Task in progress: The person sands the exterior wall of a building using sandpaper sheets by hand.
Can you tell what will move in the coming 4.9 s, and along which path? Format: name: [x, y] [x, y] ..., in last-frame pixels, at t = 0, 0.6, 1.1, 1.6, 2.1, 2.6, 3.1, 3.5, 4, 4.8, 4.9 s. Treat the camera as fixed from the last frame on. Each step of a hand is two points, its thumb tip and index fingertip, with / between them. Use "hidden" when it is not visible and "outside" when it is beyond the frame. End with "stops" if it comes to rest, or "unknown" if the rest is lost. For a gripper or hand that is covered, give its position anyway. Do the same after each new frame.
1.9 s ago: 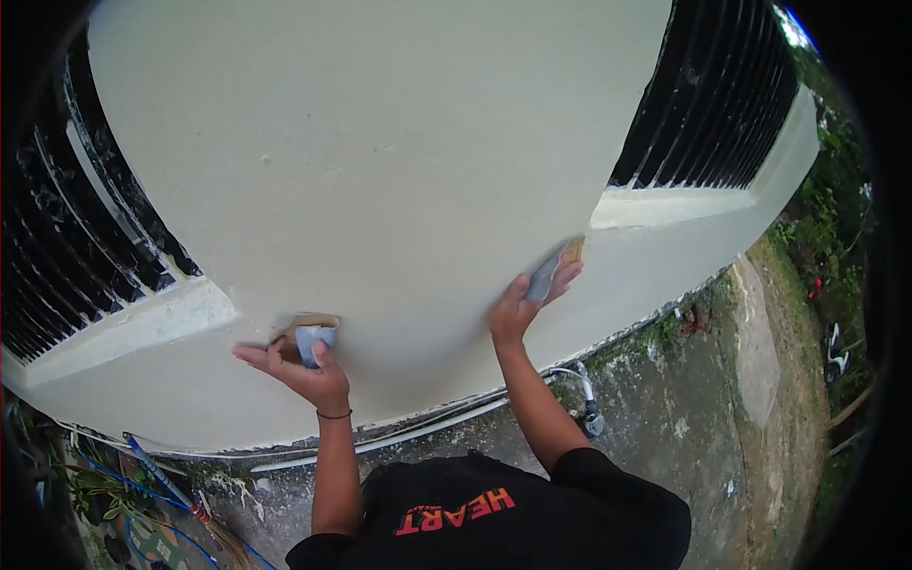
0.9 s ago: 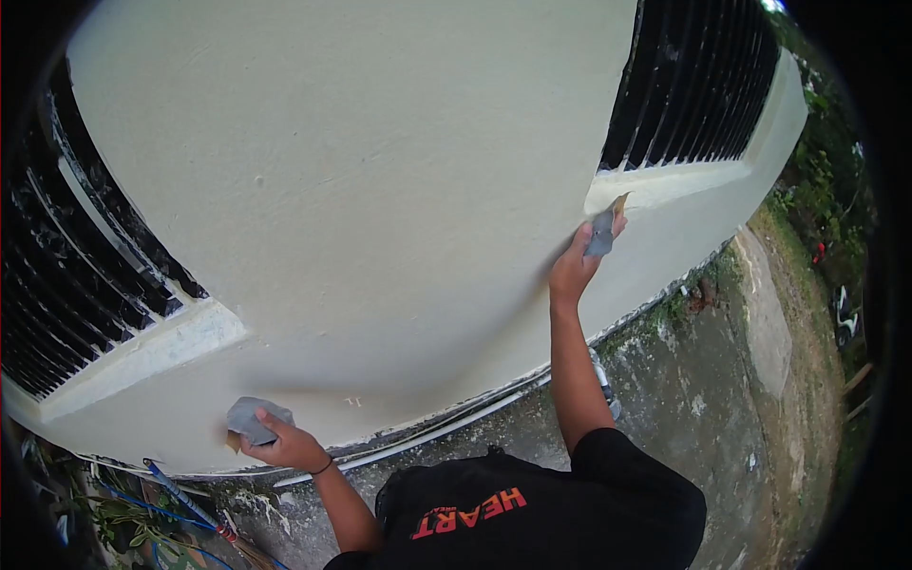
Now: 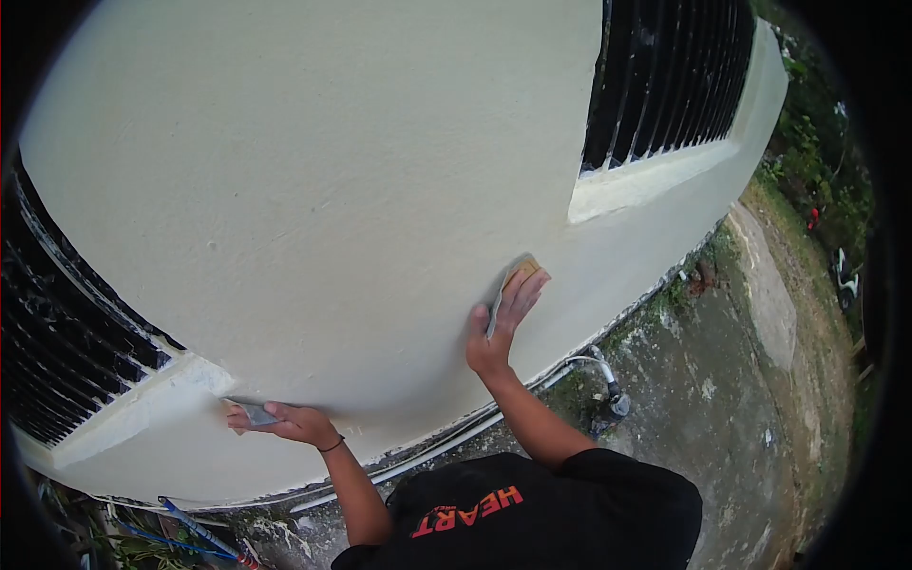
grey sandpaper sheet with tan backing: [252, 413] [212, 416] [253, 411] [241, 421] [258, 404] [266, 405] [308, 398] [223, 354] [227, 297] outside [309, 532]
grey sandpaper sheet with tan backing: [514, 289] [528, 288] [493, 313] [527, 300] [501, 308] [514, 308] [504, 306] [551, 223] [504, 188] [526, 417] [527, 424]
left hand: [262, 405]/[224, 421] [223, 409]/[184, 419] [281, 404]/[237, 419] [265, 413]/[228, 430] [286, 399]/[242, 412] [293, 400]/[246, 414] [339, 393]/[295, 388] [266, 353]/[211, 344] [287, 329]/[251, 287] outside [304, 532]/[315, 531]
right hand: [508, 291]/[548, 262] [505, 294]/[542, 261] [461, 331]/[496, 298] [505, 307]/[543, 284] [463, 321]/[502, 289] [485, 313]/[520, 283] [473, 314]/[511, 282] [521, 236]/[553, 193] [462, 240]/[478, 185] [589, 459]/[597, 460] [527, 433]/[536, 433]

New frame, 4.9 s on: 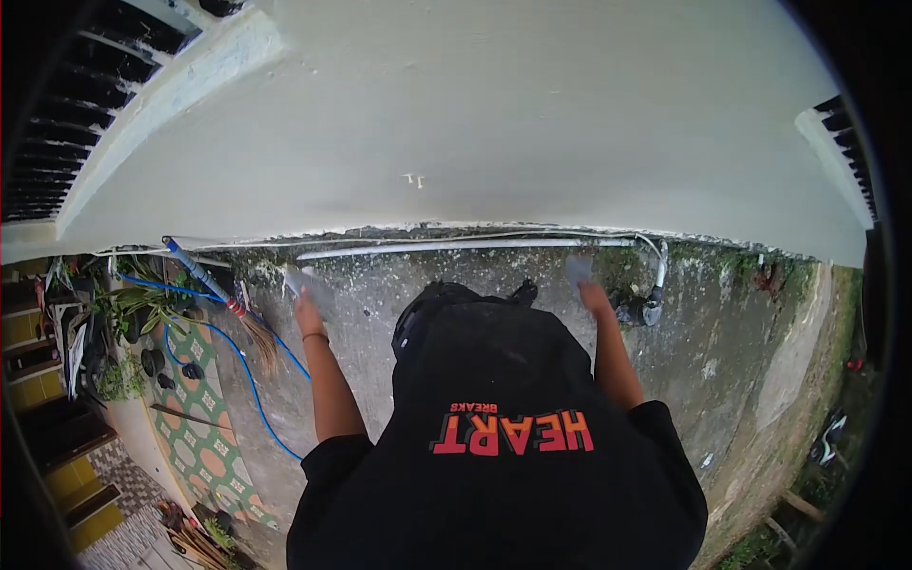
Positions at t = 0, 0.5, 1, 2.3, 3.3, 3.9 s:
grey sandpaper sheet with tan backing: [308, 289] [460, 204] [301, 229] [361, 62] outside outside
grey sandpaper sheet with tan backing: [580, 269] [517, 197] hidden [760, 168] [803, 163] [834, 168]
left hand: [302, 288]/[314, 289] [438, 198]/[465, 193] [292, 235]/[296, 231] [412, 80]/[342, 60] [603, 22]/outside outside
right hand: [577, 279]/[582, 284] [499, 241]/[497, 204] [633, 383]/[627, 386] [741, 152]/[767, 165] [785, 150]/[813, 151] [824, 163]/[839, 161]

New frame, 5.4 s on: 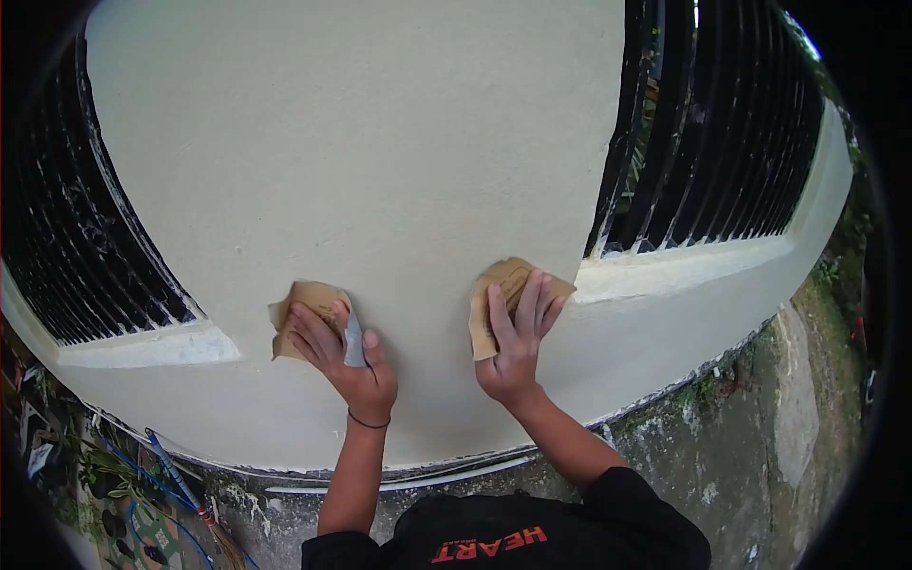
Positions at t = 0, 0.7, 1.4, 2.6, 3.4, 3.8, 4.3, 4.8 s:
grey sandpaper sheet with tan backing: [314, 323] [327, 330] [401, 395] [399, 398] [299, 356] [341, 391] [382, 412] [387, 408]
grey sandpaper sheet with tan backing: [516, 302] [537, 305] [488, 394] [471, 393] [567, 319] [536, 362] [544, 385] [533, 400]
left hand: [369, 333]/[338, 296] [378, 340]/[348, 305] [440, 394]/[423, 371] [442, 404]/[419, 381] [355, 356]/[300, 343] [384, 392]/[333, 382] [413, 413]/[373, 400] [419, 406]/[387, 396]
right hand: [480, 330]/[487, 285] [499, 333]/[512, 292] [468, 405]/[467, 380] [457, 406]/[453, 382] [522, 342]/[545, 308] [503, 371]/[532, 342] [519, 390]/[539, 364] [512, 408]/[530, 385]

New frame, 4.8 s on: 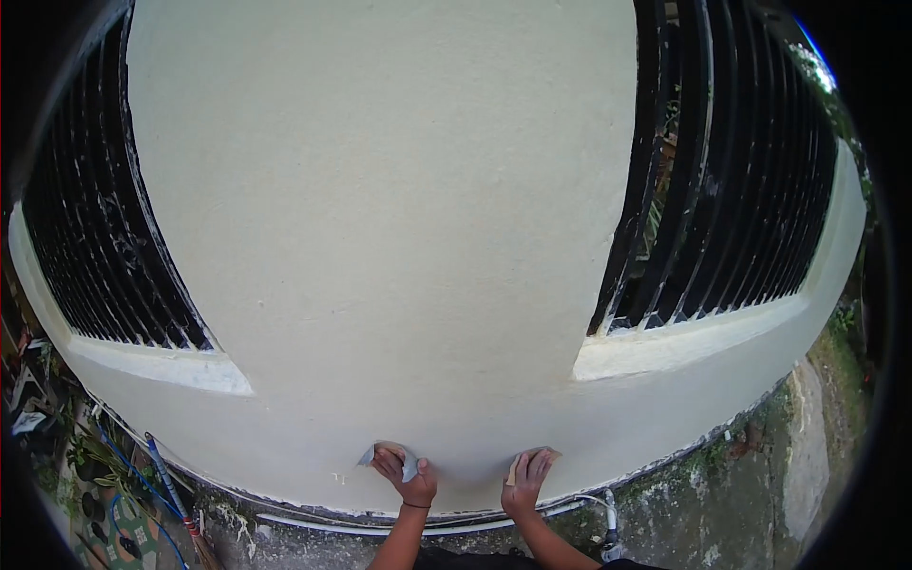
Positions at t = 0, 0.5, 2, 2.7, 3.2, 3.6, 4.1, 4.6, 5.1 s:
grey sandpaper sheet with tan backing: [388, 459] [321, 417] [308, 381] [363, 439] [301, 404] [280, 333] [298, 382] [306, 400] [307, 403]
grey sandpaper sheet with tan backing: [532, 465] [554, 440] [546, 374] [563, 417] [568, 413] [531, 344] [642, 372] [646, 377] [667, 376]
left hand: [418, 461]/[388, 448] [365, 417]/[313, 407] [362, 403]/[320, 374] [396, 444]/[367, 425] [344, 409]/[297, 395] [339, 346]/[294, 307] [354, 394]/[324, 362] [345, 412]/[318, 386] [346, 414]/[316, 390]
right hand: [511, 471]/[531, 451] [523, 447]/[549, 429] [505, 395]/[516, 358] [530, 429]/[555, 404] [533, 419]/[569, 395] [500, 365]/[491, 327] [608, 387]/[629, 359] [624, 385]/[651, 367] [650, 379]/[674, 371]

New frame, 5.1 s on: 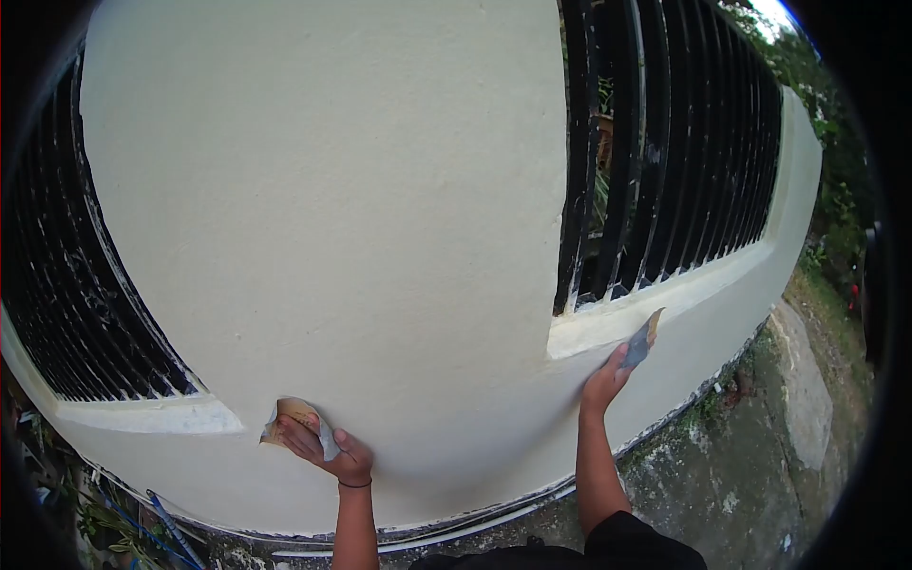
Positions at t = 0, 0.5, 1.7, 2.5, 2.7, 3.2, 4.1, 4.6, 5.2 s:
grey sandpaper sheet with tan backing: [298, 427] [280, 394] [425, 460] [233, 466] [169, 456] [154, 448] [227, 431] [284, 428] [326, 419]
grey sandpaper sheet with tan backing: [641, 341] [687, 324] [522, 431] [532, 426] [641, 364] [650, 339] [552, 354] [563, 365] [492, 394]
left hand: [337, 432]/[303, 413] [340, 393]/[284, 388] [435, 481]/[436, 462] [257, 462]/[236, 466] [181, 452]/[193, 445] [169, 447]/[175, 447] [260, 434]/[235, 431] [323, 432]/[286, 427] [363, 424]/[317, 410]
right hand: [625, 347]/[648, 335] [669, 327]/[661, 322] [504, 447]/[508, 424] [509, 434]/[545, 419] [633, 364]/[623, 358] [632, 343]/[629, 334] [518, 370]/[555, 334] [522, 386]/[546, 352] [461, 421]/[464, 385]

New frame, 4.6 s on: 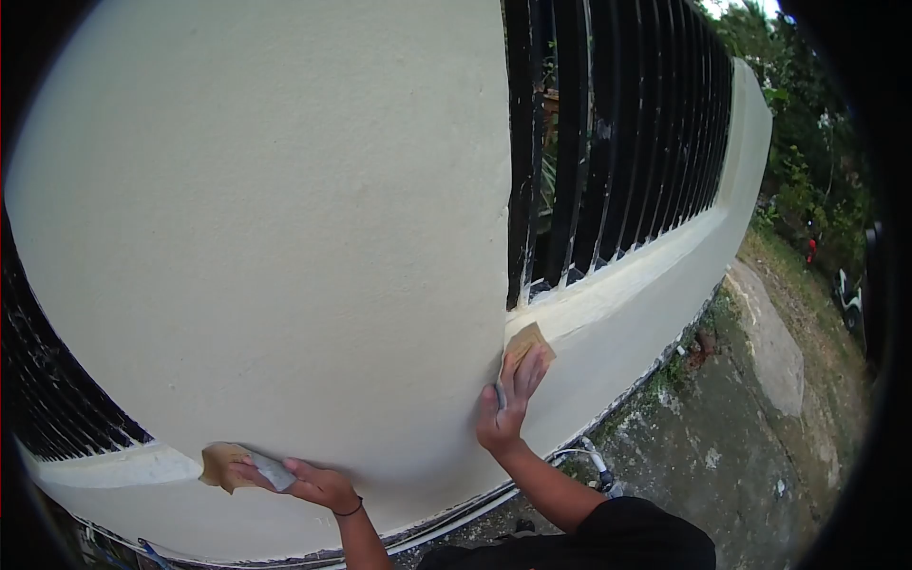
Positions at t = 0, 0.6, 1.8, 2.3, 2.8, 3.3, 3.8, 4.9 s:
grey sandpaper sheet with tan backing: [244, 469] [282, 457] [187, 381] [155, 383] [224, 457] [250, 484] [280, 485] [230, 435]
grey sandpaper sheet with tan backing: [523, 362] [451, 402] [366, 344] [394, 341] [539, 362] [581, 356] [489, 434] [409, 407]
left hand: [283, 468]/[246, 467] [321, 455]/[271, 448] [253, 399]/[194, 363] [212, 398]/[143, 375] [260, 453]/[202, 452] [282, 475]/[267, 461] [318, 477]/[261, 473] [277, 460]/[237, 431]
right hand: [482, 390]/[503, 351] [424, 434]/[420, 398] [355, 391]/[331, 348] [380, 384]/[362, 338] [509, 391]/[520, 357] [559, 373]/[582, 349] [462, 452]/[491, 425] [375, 443]/[371, 406]

